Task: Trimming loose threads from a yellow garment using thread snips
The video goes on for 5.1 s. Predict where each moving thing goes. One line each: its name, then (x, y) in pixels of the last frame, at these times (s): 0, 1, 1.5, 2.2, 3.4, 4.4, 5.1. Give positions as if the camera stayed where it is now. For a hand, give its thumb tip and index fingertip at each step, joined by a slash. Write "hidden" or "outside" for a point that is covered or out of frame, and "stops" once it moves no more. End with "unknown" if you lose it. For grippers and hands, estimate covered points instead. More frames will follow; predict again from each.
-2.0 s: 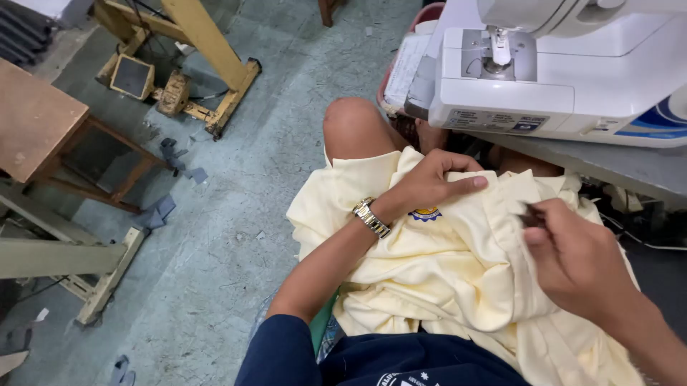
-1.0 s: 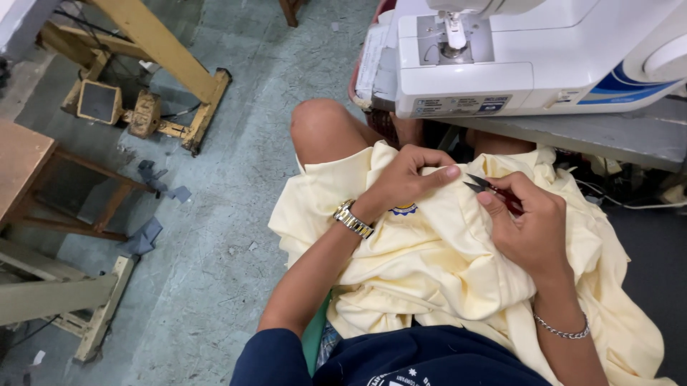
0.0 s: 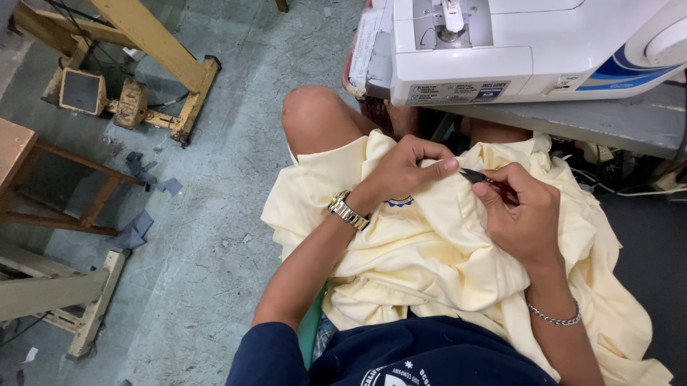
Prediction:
pale yellow shirt: (445, 242) (450, 241) (476, 262) (473, 252) (438, 205) (544, 198) (477, 164)
red-handled thread snips: (491, 184) (503, 180) (539, 195) hidden (493, 219) (583, 280) (496, 205)
left hand: (458, 163)/(453, 178) (456, 162)/(467, 168) (480, 207)/(487, 188) (472, 178)/(456, 198) (404, 141)/(400, 163) unknown
right hand: (477, 183)/(486, 181) (486, 176)/(500, 172) (485, 223)/(496, 194) (515, 269)/(454, 231) (466, 226)/(485, 231) (535, 279)/(547, 265) (445, 216)/(492, 177)

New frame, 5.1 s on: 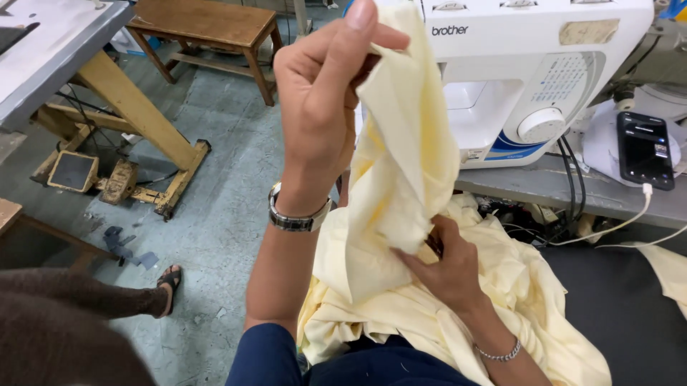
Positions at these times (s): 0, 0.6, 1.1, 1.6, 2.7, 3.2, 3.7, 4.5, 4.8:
pale yellow shirt: (397, 198) (422, 216) (404, 267) (389, 280) (389, 277) (389, 279) stops
red-handled thread snips: (435, 242) (539, 349) (441, 217) (392, 238) (398, 243) (396, 244) stops
left hand: (360, 14)/(405, 53) (345, 140)/(344, 111) (364, 235)/(379, 198) (360, 243)/(380, 206) (366, 247)/(381, 206) (366, 248)/(379, 205) (369, 252)/(381, 206) (372, 258)/(384, 209) (372, 259)/(381, 204)
right hand: (396, 254)/(429, 221) (515, 341)/(542, 353) (431, 223)/(425, 217) (375, 241)/(386, 230) (386, 238)/(397, 241) (384, 239)/(395, 241) (385, 243)/(395, 244) (386, 249)/(394, 245) (384, 251)/(392, 248)

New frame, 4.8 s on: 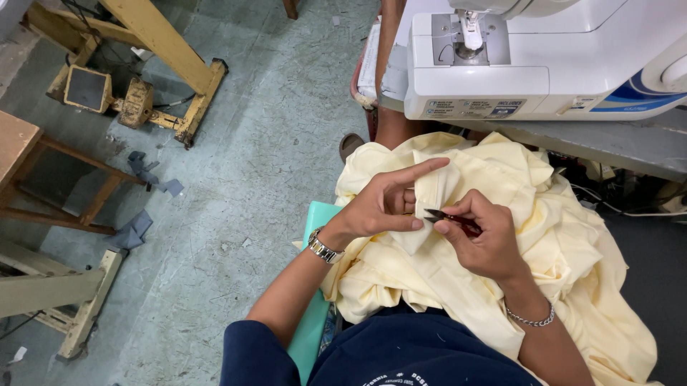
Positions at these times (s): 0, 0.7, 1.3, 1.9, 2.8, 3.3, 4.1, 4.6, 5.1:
red-handled thread snips: (454, 220) (451, 232) (465, 210) (448, 213) (449, 218) (450, 218) (453, 211) stops
left hand: (424, 229)/(441, 162) (400, 166)/(425, 174) (427, 224)/(436, 160) (417, 228)/(437, 163) (421, 233)/(443, 160) (422, 235)/(446, 166) (418, 237)/(451, 161) (416, 241)/(452, 162) (419, 251)/(429, 156)
right hand: (441, 221)/(449, 217) (434, 239)/(437, 222) (454, 210)/(460, 197) (431, 212)/(443, 207) (436, 213)/(447, 212) (436, 215)/(448, 213) (439, 209)/(449, 206) (441, 207)/(445, 208) (438, 206)/(444, 217)

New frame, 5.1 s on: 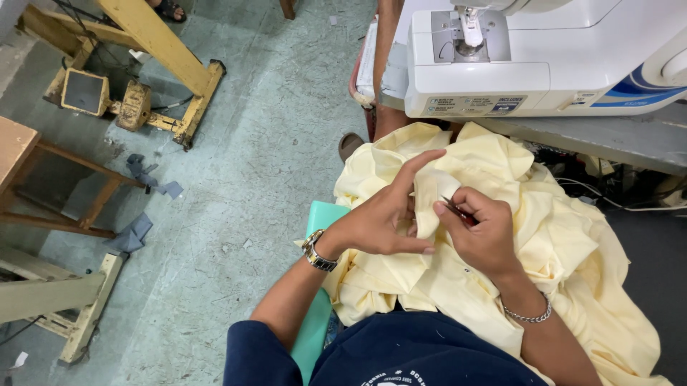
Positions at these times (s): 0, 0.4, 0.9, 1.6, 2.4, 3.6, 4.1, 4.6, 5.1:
pale yellow shirt: (442, 249) (426, 234) (424, 242) (437, 219) (431, 244) (434, 251) stops
red-handled thread snips: (459, 211) (449, 229) (464, 218) (472, 244) (482, 212) (459, 220) (459, 220) (452, 222) (453, 230)
left hand: (423, 250)/(431, 154) (413, 192)/(399, 131) (431, 223)/(438, 179) (429, 272)/(443, 214) (426, 219)/(428, 175) (422, 236)/(443, 165) (421, 240)/(447, 167) (420, 246)/(451, 172) (425, 235)/(432, 149)
right hand: (441, 204)/(447, 215) (425, 229)/(444, 234) (435, 218)/(444, 213) (436, 244)/(456, 249) (466, 216)/(481, 195) (442, 220)/(455, 206) (447, 217)/(453, 210) (439, 220)/(448, 215) (428, 228)/(438, 228)

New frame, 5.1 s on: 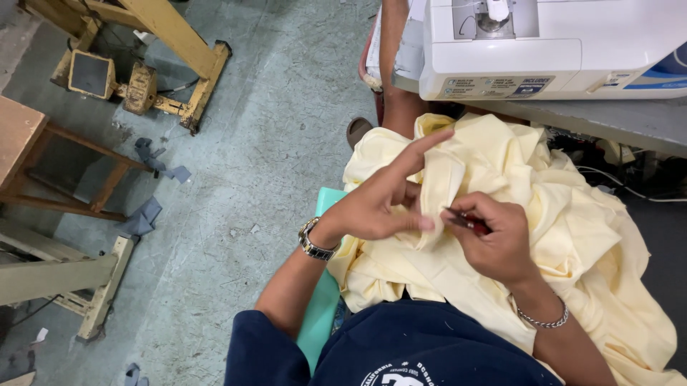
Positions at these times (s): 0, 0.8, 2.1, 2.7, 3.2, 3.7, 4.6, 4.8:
pale yellow shirt: (447, 242) (445, 242) (449, 241) (448, 216) (451, 236) stops
red-handled thread snips: (468, 221) (468, 209) (472, 207) (438, 241) (483, 219) (479, 210) stops
left hand: (439, 225)/(450, 134) (437, 207)/(441, 139) (438, 223)/(451, 142) (433, 195)/(434, 145) (435, 208)/(440, 152) (444, 220)/(453, 162) stops
right hand: (441, 218)/(452, 218) (455, 207)/(459, 206) (459, 199)/(463, 205) (427, 233)/(425, 231) (465, 220)/(467, 212) (468, 205)/(467, 209) stops

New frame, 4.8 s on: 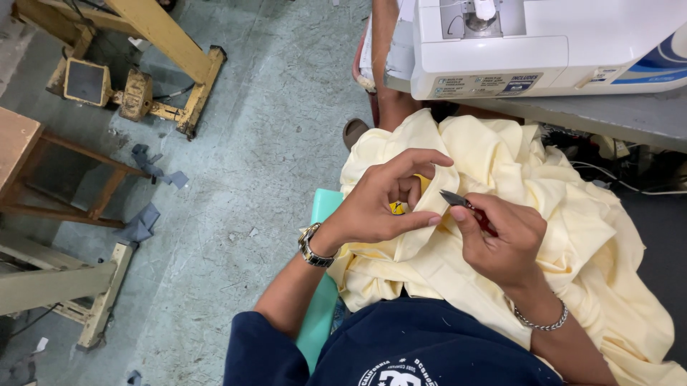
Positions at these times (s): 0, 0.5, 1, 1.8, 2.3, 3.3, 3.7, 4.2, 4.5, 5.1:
pale yellow shirt: (449, 236) (448, 238) (449, 237) (439, 211) (450, 233) (468, 230) (474, 237) (460, 236) (450, 230) (421, 233)
red-handled thread snips: (470, 209) (476, 200) (473, 204) (455, 228) (481, 200) (501, 204) (559, 196) (521, 200) (499, 203) (458, 207)
left hand: (434, 219)/(442, 159) (439, 221)/(450, 148) (442, 224)/(456, 148) (429, 192)/(414, 121) (439, 215)/(436, 140) (444, 234)/(461, 168) (441, 229)/(455, 198) (425, 218)/(416, 212) (425, 202)/(411, 195) (423, 187)/(423, 155)
right hand: (457, 202)/(460, 208) (462, 195)/(465, 198) (459, 195)/(460, 203) (429, 240)/(436, 219) (464, 197)/(468, 197) (477, 195)/(482, 197) (530, 191)/(541, 178) (583, 182)/(566, 193) (498, 205)/(477, 214) (449, 217)/(447, 210)

